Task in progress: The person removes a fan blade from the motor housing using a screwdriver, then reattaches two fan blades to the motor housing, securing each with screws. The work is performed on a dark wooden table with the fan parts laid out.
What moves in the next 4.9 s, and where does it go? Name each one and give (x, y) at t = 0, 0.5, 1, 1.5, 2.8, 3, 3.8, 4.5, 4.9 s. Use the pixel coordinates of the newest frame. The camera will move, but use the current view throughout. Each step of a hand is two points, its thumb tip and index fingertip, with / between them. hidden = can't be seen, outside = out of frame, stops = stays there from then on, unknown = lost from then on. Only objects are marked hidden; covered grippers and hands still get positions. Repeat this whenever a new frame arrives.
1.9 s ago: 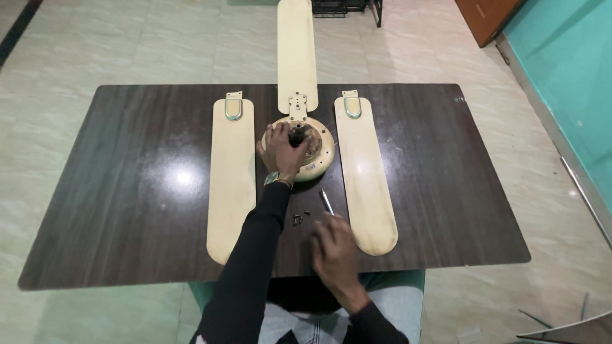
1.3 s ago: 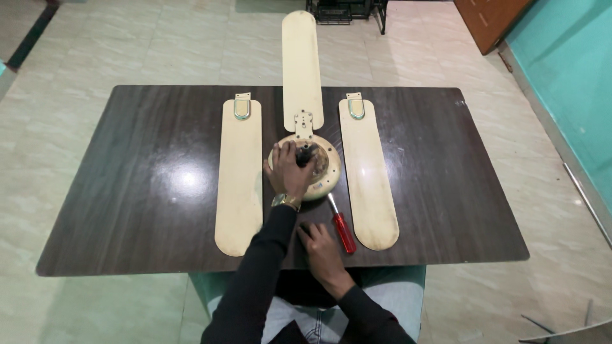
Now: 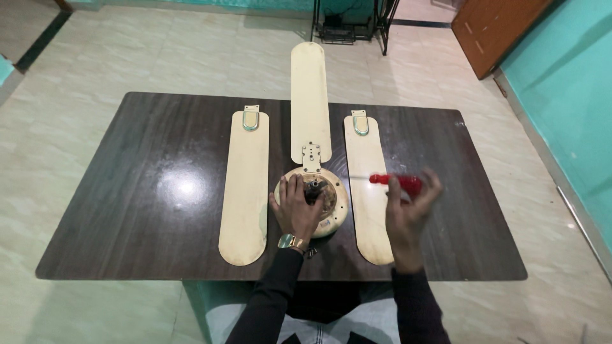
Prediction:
red-handled screwdriver: (390, 181) (339, 141) (327, 137) (322, 138) (329, 138) (327, 140) (327, 141) (328, 140) (322, 140)
right hand: (393, 180)/(421, 170) (343, 138)/(351, 119) (327, 138)/(335, 121) (318, 133)/(329, 121) (322, 142)/(324, 117) (315, 137)/(326, 112) (315, 139)/(324, 115) (315, 141)/(325, 116) (316, 145)/(317, 124)

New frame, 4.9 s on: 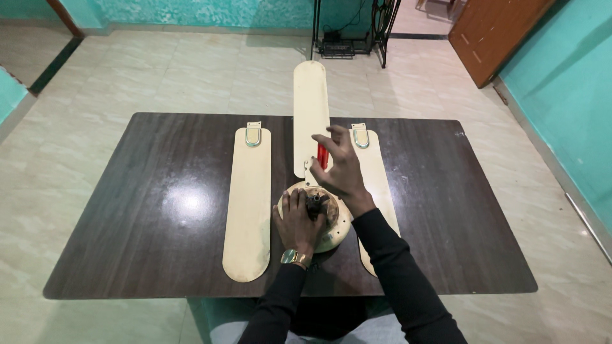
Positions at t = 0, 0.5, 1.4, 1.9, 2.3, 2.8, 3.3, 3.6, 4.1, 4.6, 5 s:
red-handled screwdriver: (322, 157) (328, 154) (328, 154) (331, 152) (328, 151) (330, 155) (329, 156) (328, 156) (330, 155) (326, 155) (333, 164)
left hand: (322, 215)/(302, 192) (322, 215)/(301, 191) (322, 215)/(301, 190) (324, 212)/(303, 189) (324, 211)/(303, 189) (324, 211)/(303, 189) (325, 212)/(303, 189) (325, 213)/(303, 188) (306, 191)/(295, 175) (315, 185)/(318, 182) (319, 188)/(317, 183)
right hand: (317, 160)/(318, 139) (312, 157)/(323, 130) (321, 150)/(325, 129) (324, 148)/(330, 121) (322, 148)/(328, 125) (326, 155)/(325, 131) (316, 154)/(324, 129) (320, 156)/(317, 128) (324, 154)/(324, 133) (320, 164)/(325, 133) (333, 166)/(338, 137)

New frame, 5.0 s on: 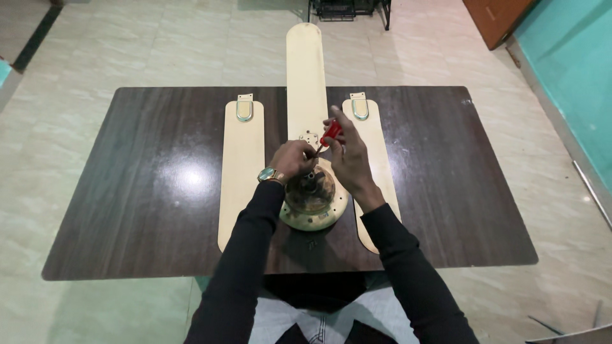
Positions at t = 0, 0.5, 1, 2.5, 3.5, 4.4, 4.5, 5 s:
red-handled screwdriver: (330, 135) (391, 188) (407, 210) (319, 127) (307, 127) stops
small dark screw: (315, 156) (304, 200) (310, 227) hidden hidden hidden hidden hidden
left hand: (317, 161)/(315, 155) (300, 204)/(304, 194) (310, 232)/(310, 227) (323, 192)/(303, 168) stops
right hand: (330, 137)/(335, 105) (411, 195)/(425, 182) (422, 217)/(444, 205) (317, 130)/(328, 102) (299, 124)/(309, 108) (309, 120)/(304, 103) (307, 119)/(300, 101) (305, 118)/(302, 96)

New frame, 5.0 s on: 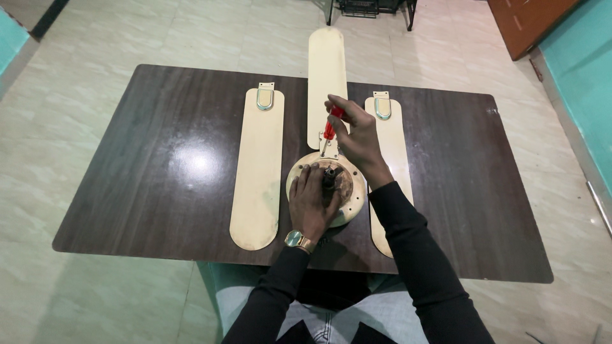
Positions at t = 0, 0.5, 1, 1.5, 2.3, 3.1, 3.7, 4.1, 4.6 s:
cream fan blade: (327, 89) (327, 89) (326, 85) (327, 72) (315, 68) (317, 69) (323, 72) stops
left hand: (337, 192)/(320, 169) (303, 142)/(297, 140) (312, 139)/(308, 142) (310, 136)/(305, 136) stops
right hand: (330, 118)/(329, 95) (326, 118)/(328, 105) (338, 119)/(334, 100) (326, 124)/(332, 106) (323, 126)/(324, 103) (328, 119)/(326, 95) (325, 126)/(327, 104) (328, 128)/(332, 100) (318, 130)/(324, 106)

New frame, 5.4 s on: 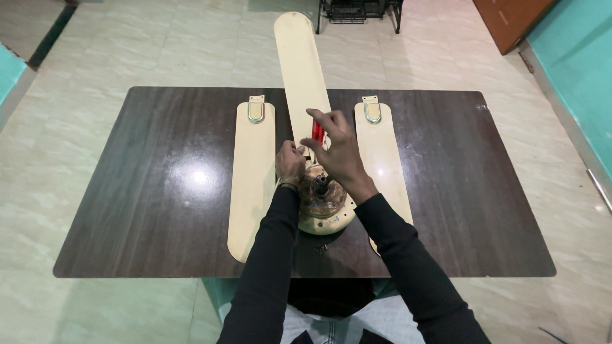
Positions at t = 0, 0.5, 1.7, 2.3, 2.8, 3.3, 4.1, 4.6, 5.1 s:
red-handled screwdriver: (318, 134) (317, 137) (364, 253) (360, 243) stops
cream fan blade: (302, 84) (303, 86) (305, 83) (307, 84) (318, 71) (319, 86) (318, 82) stops
left hand: (301, 146)/(296, 148) (302, 146)/(296, 149) (301, 145)/(295, 147) (301, 146)/(296, 146) (296, 147)/(293, 145) (314, 161)/(311, 158) stops
right hand: (309, 140)/(311, 109) (311, 135)/(313, 105) (358, 265)/(370, 272) (349, 174)/(362, 163) (322, 153)/(328, 142) stops

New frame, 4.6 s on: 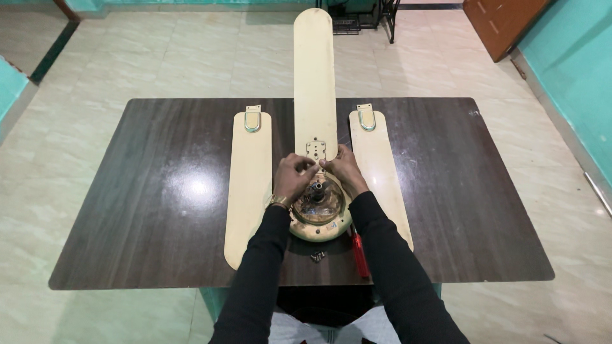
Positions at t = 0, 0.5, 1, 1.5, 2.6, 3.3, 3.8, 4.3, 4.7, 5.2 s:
cream fan blade: (315, 88) (315, 88) (316, 88) (315, 87) (319, 77) (351, 72) (426, 138) (436, 176) (431, 179) (430, 178)
small dark screw: (316, 166) (314, 167) (313, 167) (312, 168) (313, 249) hidden hidden hidden hidden hidden
left hand: (318, 169)/(310, 165) (317, 167)/(307, 168) (317, 166)/(307, 169) (312, 168)/(312, 165) (311, 254)/(313, 248) (306, 250)/(303, 243) stops
right hand: (321, 160)/(327, 149) (322, 159)/(328, 149) (322, 159)/(327, 148) (321, 160)/(326, 149) (322, 157)/(327, 145) (361, 153)/(366, 138) (459, 213)/(461, 192) (449, 257)/(435, 238) (438, 260)/(431, 245) (435, 259)/(433, 249)

